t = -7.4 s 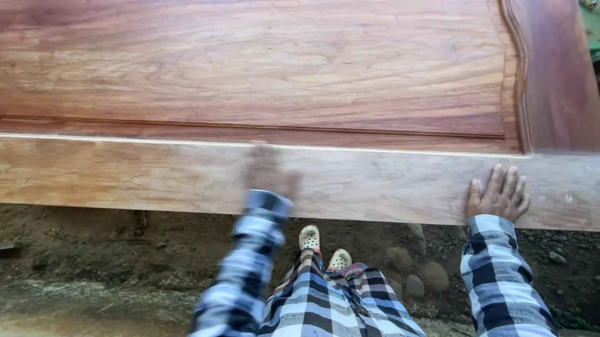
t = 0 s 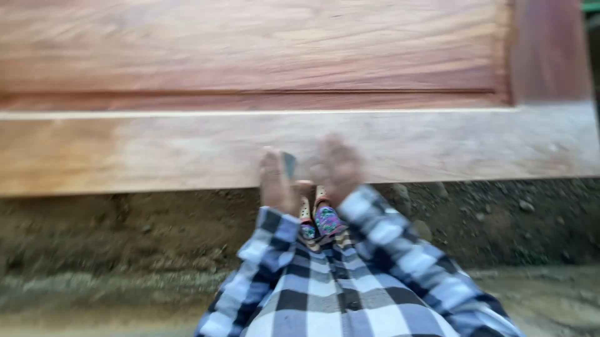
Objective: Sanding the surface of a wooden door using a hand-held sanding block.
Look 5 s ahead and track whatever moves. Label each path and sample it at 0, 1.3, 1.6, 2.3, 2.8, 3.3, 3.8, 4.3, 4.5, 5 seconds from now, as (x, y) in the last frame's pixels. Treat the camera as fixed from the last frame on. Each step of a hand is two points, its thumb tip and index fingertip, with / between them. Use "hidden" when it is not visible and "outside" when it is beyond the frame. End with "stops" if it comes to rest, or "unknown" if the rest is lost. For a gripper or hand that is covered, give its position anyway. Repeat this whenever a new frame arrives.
small dark gray sanding pad: (286, 165) (475, 162) (470, 158) (450, 129) (300, 155) (340, 149) (340, 149) (340, 149) (345, 141) (443, 139)
left hand: (302, 185)/(269, 153) (210, 148)/(178, 133) stops
right hand: (303, 172)/(306, 143) (573, 176)/(512, 143) (468, 149)/(482, 143) (429, 143)/(440, 121) (295, 180)/(301, 146) (371, 164)/(382, 135) (384, 172)/(402, 146) (347, 152)/(356, 127) (330, 158)/(336, 128) (405, 136)/(440, 121)

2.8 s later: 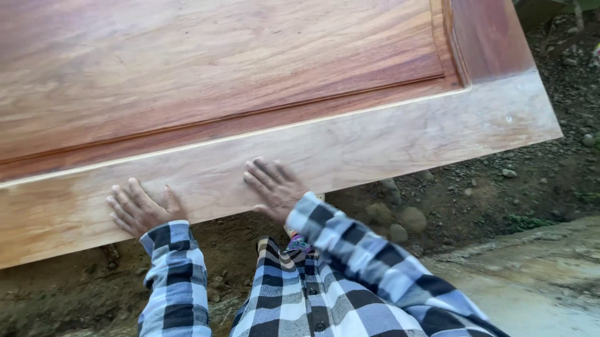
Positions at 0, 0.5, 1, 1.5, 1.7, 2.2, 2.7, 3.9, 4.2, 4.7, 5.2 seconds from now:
small dark gray sanding pad: (262, 171) (301, 156) (301, 156) (301, 156) (305, 147) (398, 126) (444, 130) (364, 162) (422, 154) (455, 140) (296, 143)
right hand: (262, 198)/(260, 162) (334, 165)/(340, 133) (349, 168)/(362, 139) (308, 158)/(312, 131) (293, 167)/(293, 135) (361, 130)/(392, 108) (398, 133)/(426, 114) (348, 175)/(364, 149) (390, 161)/(414, 144) (418, 142)/(446, 125) (278, 159)/(291, 122)

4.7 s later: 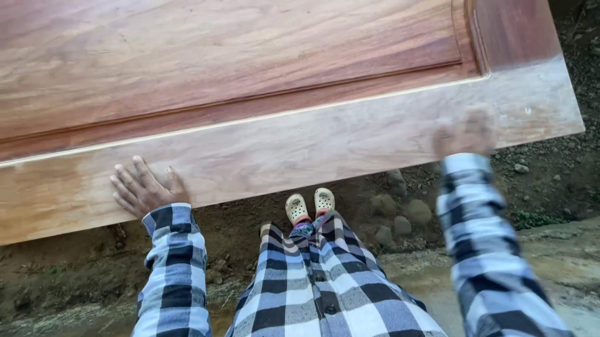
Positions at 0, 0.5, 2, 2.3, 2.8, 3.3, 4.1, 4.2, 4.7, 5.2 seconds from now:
small dark gray sanding pad: (474, 125) (307, 124) (447, 117) (359, 108) (474, 112) (332, 116) (362, 108) (422, 109) (285, 140) (254, 148)
left hand: (167, 167)/(132, 155) (169, 170)/(135, 156) (164, 167)/(131, 156) (166, 169)/(132, 156) (165, 168)/(133, 153) (170, 169)/(139, 153) (167, 169)/(134, 154) (168, 168)/(135, 152) (177, 167)/(144, 155) (291, 156)/(262, 137)
right hand: (434, 126)/(466, 109) (288, 140)/(302, 102) (404, 131)/(429, 107) (327, 123)/(352, 95) (437, 99)/(471, 92) (304, 137)/(326, 102) (328, 121)/(355, 92) (382, 109)/(415, 93) (283, 153)/(297, 114) (305, 165)/(303, 129)

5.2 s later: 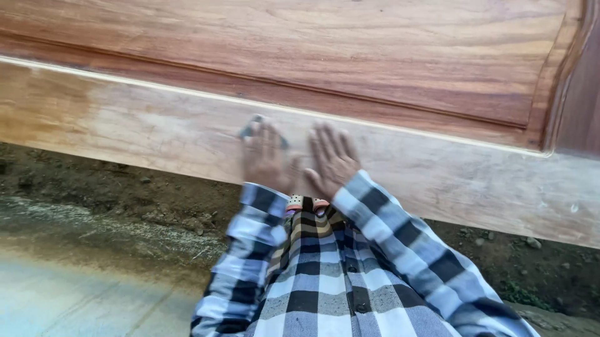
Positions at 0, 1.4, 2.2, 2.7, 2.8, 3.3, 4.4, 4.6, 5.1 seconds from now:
small dark gray sanding pad: (262, 135) (407, 145) (369, 134) (430, 148) (336, 122) (429, 182) (410, 193) (278, 147) (478, 154)
left hand: (297, 155)/(274, 126) (425, 176)/(409, 134) (385, 183)/(361, 129) (437, 202)/(423, 143) (369, 164)/(337, 117) (440, 244)/(428, 183) (418, 240)/(397, 183) (325, 181)/(299, 146) (490, 204)/(475, 147)
right hand: (308, 168)/(319, 131) (522, 189)/(559, 166) (523, 183)/(549, 169) (527, 192)/(554, 179) (527, 193)/(554, 178) (532, 184)/(570, 169) (533, 177)/(560, 163) (528, 185)/(564, 166) (520, 186)/(551, 166)

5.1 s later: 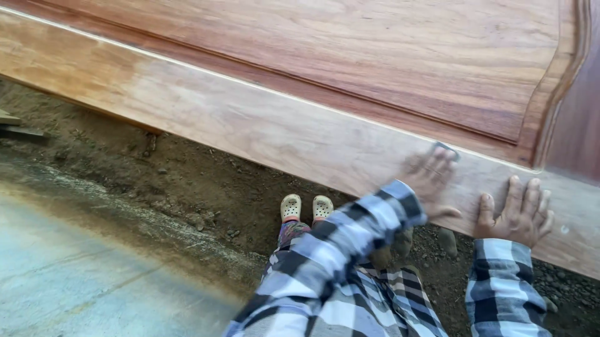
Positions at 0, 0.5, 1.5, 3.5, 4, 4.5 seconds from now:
small dark gray sanding pad: (442, 156) (366, 143) (276, 128) (171, 118) (174, 115) (249, 127)
left hand: (451, 204)/(441, 150) (399, 196)/(371, 148) (310, 158)/(283, 126) (222, 134)/(182, 111) (215, 132)/(184, 108) (262, 155)/(243, 119)
right hand: (483, 194)/(515, 179) (485, 195)/(515, 180) (399, 185)/(418, 161) unknown

